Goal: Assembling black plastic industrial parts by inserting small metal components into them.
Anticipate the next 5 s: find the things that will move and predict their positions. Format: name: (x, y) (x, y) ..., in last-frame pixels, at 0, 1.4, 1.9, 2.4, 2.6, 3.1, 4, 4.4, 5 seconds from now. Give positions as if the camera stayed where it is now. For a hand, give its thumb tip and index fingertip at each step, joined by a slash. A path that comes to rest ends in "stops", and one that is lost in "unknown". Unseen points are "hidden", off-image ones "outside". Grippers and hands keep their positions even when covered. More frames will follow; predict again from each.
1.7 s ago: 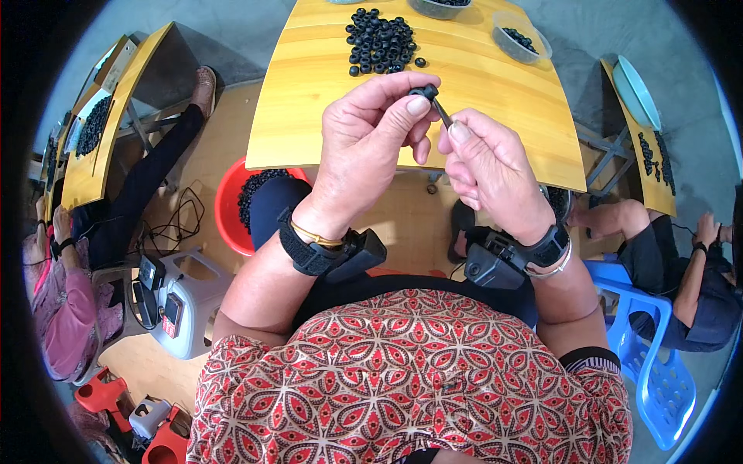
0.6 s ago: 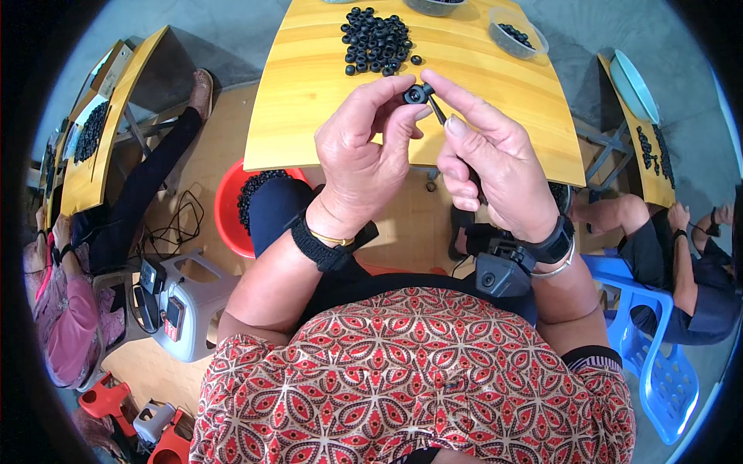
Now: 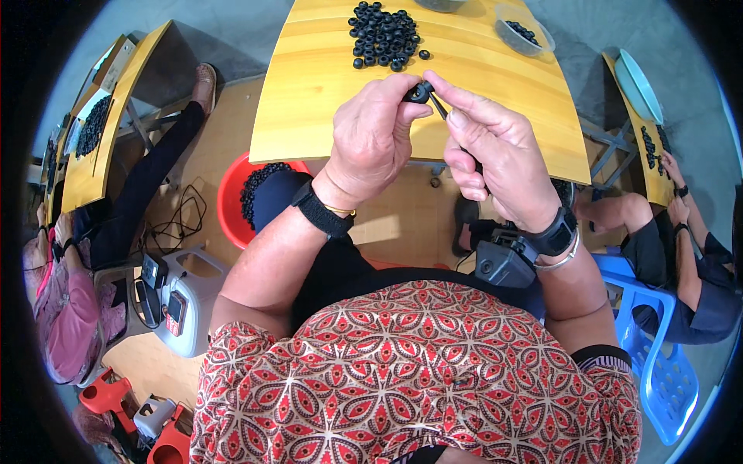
black thread snips: (442, 111) (438, 109) (444, 108) (445, 107) (445, 104) (438, 98) (429, 116) (427, 120) (484, 68)
left hand: (424, 104)/(416, 80) (410, 98)/(415, 77) (422, 98)/(420, 86) (413, 90)/(430, 95) (410, 86)/(429, 93) (403, 81)/(420, 90) (404, 84)/(424, 90) (422, 89)/(427, 88) (399, 78)/(422, 92)
right hand: (454, 113)/(429, 82) (450, 121)/(427, 83) (453, 124)/(434, 83) (458, 121)/(434, 84) (458, 115)/(434, 79) (448, 109)/(426, 69) (441, 128)/(425, 91) (438, 134)/(426, 94) (478, 74)/(480, 57)

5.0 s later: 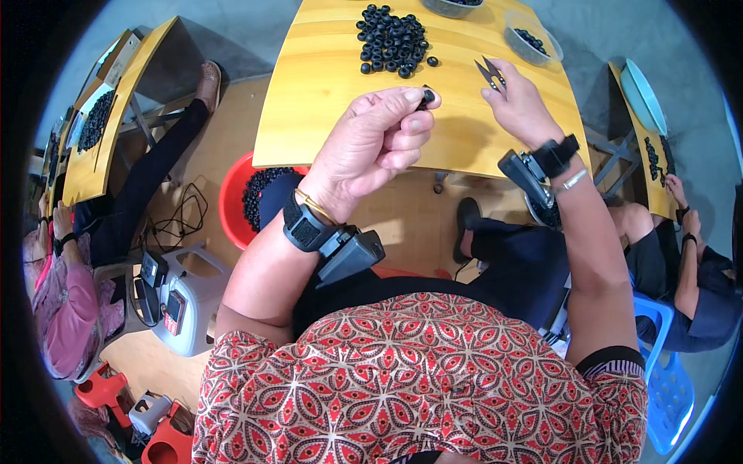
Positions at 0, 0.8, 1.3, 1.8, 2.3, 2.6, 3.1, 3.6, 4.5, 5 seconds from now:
black plastic round socket with insert: (426, 97) (476, 142) (483, 137) (472, 121) (466, 121) (460, 121) (459, 122) (463, 114) (464, 124) (475, 146)
black thread snips: (493, 77) hidden hidden hidden hidden (485, 96) stops
left hand: (409, 87)/(432, 102) (469, 132)/(476, 150) (481, 136)/(483, 153) (443, 94)/(456, 127) (448, 105)/(453, 129) (448, 109)/(455, 125) (444, 109)/(448, 127) (447, 105)/(455, 123) (452, 110)/(460, 123) (462, 131)/(464, 152)
right hand: (487, 83)/(489, 65) (477, 148)/(442, 117) (484, 157)/(467, 122) (475, 140)/(463, 108) (466, 140)/(456, 106) (452, 140)/(449, 112) (468, 134)/(471, 129) (469, 124)/(473, 129) (475, 118)/(469, 152) (474, 162)/(450, 125)

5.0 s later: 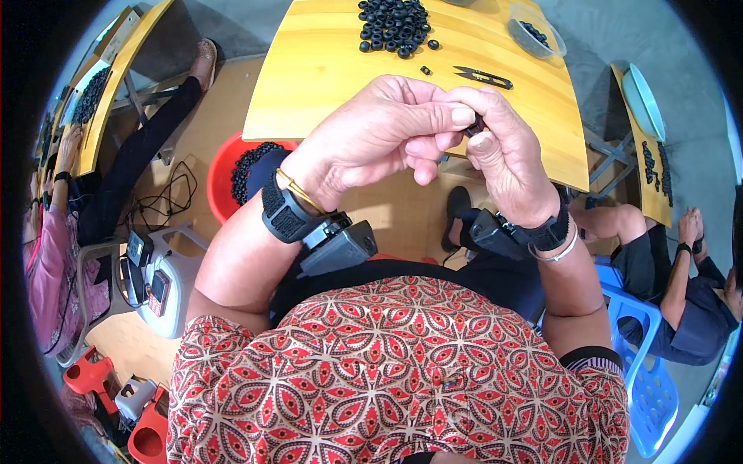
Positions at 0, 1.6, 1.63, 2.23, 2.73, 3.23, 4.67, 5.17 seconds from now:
black plastic round socket with insert: (474, 123) (478, 133) (478, 132) (497, 117) (493, 116) (511, 128) (498, 117) (489, 117)
left hand: (461, 106)/(462, 129) (514, 192)/(509, 102) (515, 192)/(511, 100) (479, 97)/(490, 126) (483, 107)/(491, 125) (520, 206)/(504, 62) (480, 105)/(496, 114) (477, 124)/(483, 111)
right hand: (473, 138)/(448, 101) (459, 152)/(465, 115) (461, 150)/(466, 114) (490, 134)/(489, 93) (483, 124)/(485, 95) (510, 153)/(499, 104) (544, 114)/(488, 89) (524, 114)/(505, 109)

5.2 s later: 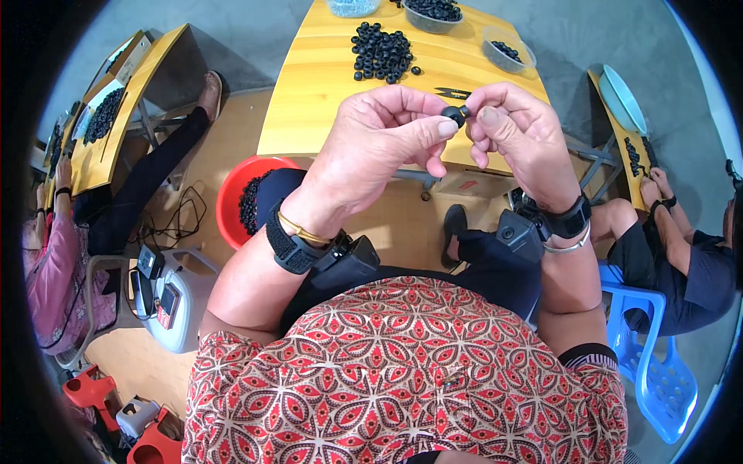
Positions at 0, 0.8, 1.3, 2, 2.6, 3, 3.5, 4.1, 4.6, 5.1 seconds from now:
black plastic round socket with insert: (454, 116) (470, 118) hidden hidden hidden hidden hidden hidden hidden hidden
black plastic round socket: hidden hidden hidden hidden (408, 78) (418, 72) hidden hidden (454, 115) (432, 103)
tiny silver metal component: hidden hidden hidden hidden hidden hidden (439, 128) (444, 112) (448, 99) (428, 106)
left hand: (444, 121)/(449, 112) (449, 112)/(458, 124) (411, 99)/(417, 107) (412, 106)/(420, 113) (409, 106)/(421, 111) (410, 104)/(422, 110) (409, 104)/(421, 107) (400, 93)/(415, 98) (418, 108)/(423, 108) (429, 118)/(430, 106)
right hand: (480, 109)/(467, 109) (465, 126)/(455, 108) (493, 55)/(498, 48) (424, 72)/(422, 71) (412, 81)/(407, 75) (420, 70)/(420, 68) (431, 63)/(433, 66) (430, 152)/(434, 147) (455, 93)/(449, 106) (443, 96)/(429, 103)

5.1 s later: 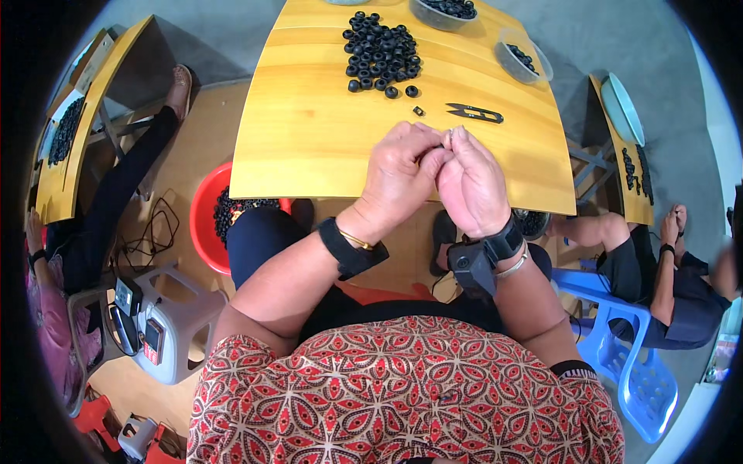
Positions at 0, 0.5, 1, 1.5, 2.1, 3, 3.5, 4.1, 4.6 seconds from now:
black plastic round socket: (451, 133) (424, 118) (422, 117) (423, 122) (441, 142) (459, 200) (416, 129) (417, 121) (420, 123)
small black plastic insert: (419, 111) (419, 111) (419, 111) (419, 111) (419, 111) (419, 111) (441, 99) (444, 114) (440, 121)
tiny silver metal component: (447, 137) (486, 133) (479, 138) (470, 128) (447, 147) (427, 136) (418, 131) (422, 122) hidden
left hand: (442, 147)/(446, 133) (407, 113)/(436, 107) (413, 121)/(436, 102) (417, 121)/(439, 110) (438, 147)/(444, 136) (458, 201)/(465, 197) (404, 124)/(425, 120) (407, 121)/(423, 110) (410, 122)/(425, 113)
right hand: (465, 124)/(447, 132) (495, 135)/(486, 135) (488, 138)/(483, 128) (479, 130)/(485, 120) (459, 141)/(460, 136) (439, 123)/(438, 112) (444, 99)/(439, 91) (458, 121)/(447, 106) (446, 129)/(444, 115)

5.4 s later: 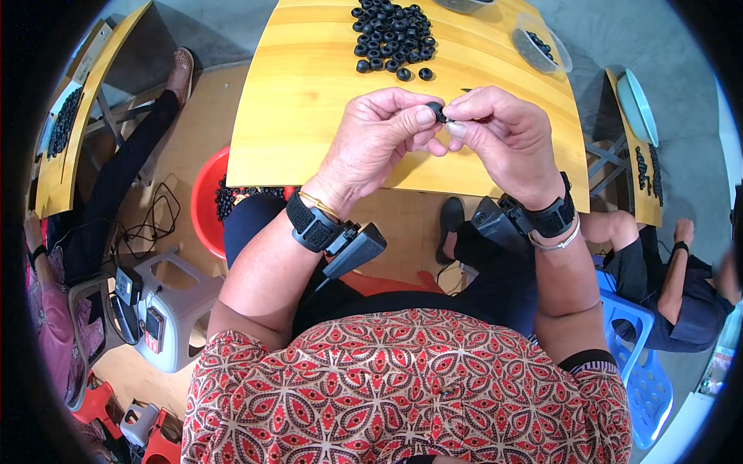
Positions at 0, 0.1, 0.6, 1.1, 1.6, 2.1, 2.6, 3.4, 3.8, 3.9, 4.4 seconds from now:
black plastic round socket: (434, 113) (436, 114) (439, 116) (439, 117) (440, 118) (439, 122) (440, 124) (449, 126) (448, 118) stops
small black plastic insert: (446, 119) (445, 121) (452, 122) (453, 123) (451, 122) (449, 126) (446, 129) (456, 127) stops
left hand: (427, 109)/(438, 105) (428, 109)/(439, 106) (434, 115)/(441, 109) (432, 117)/(439, 107) (432, 116)/(441, 110) (432, 113)/(442, 112) (434, 118)/(442, 113) (443, 119)/(451, 117) (440, 114)/(449, 108) stops
right hand: (455, 125)/(447, 115) (454, 127)/(446, 117) (455, 128)/(455, 117) (458, 128)/(466, 123) (457, 131)/(465, 125) (454, 130)/(460, 127) (444, 128)/(455, 131) (456, 137)/(444, 112) (462, 131)/(467, 133) (462, 130)/(465, 134) (473, 135)/(468, 128)

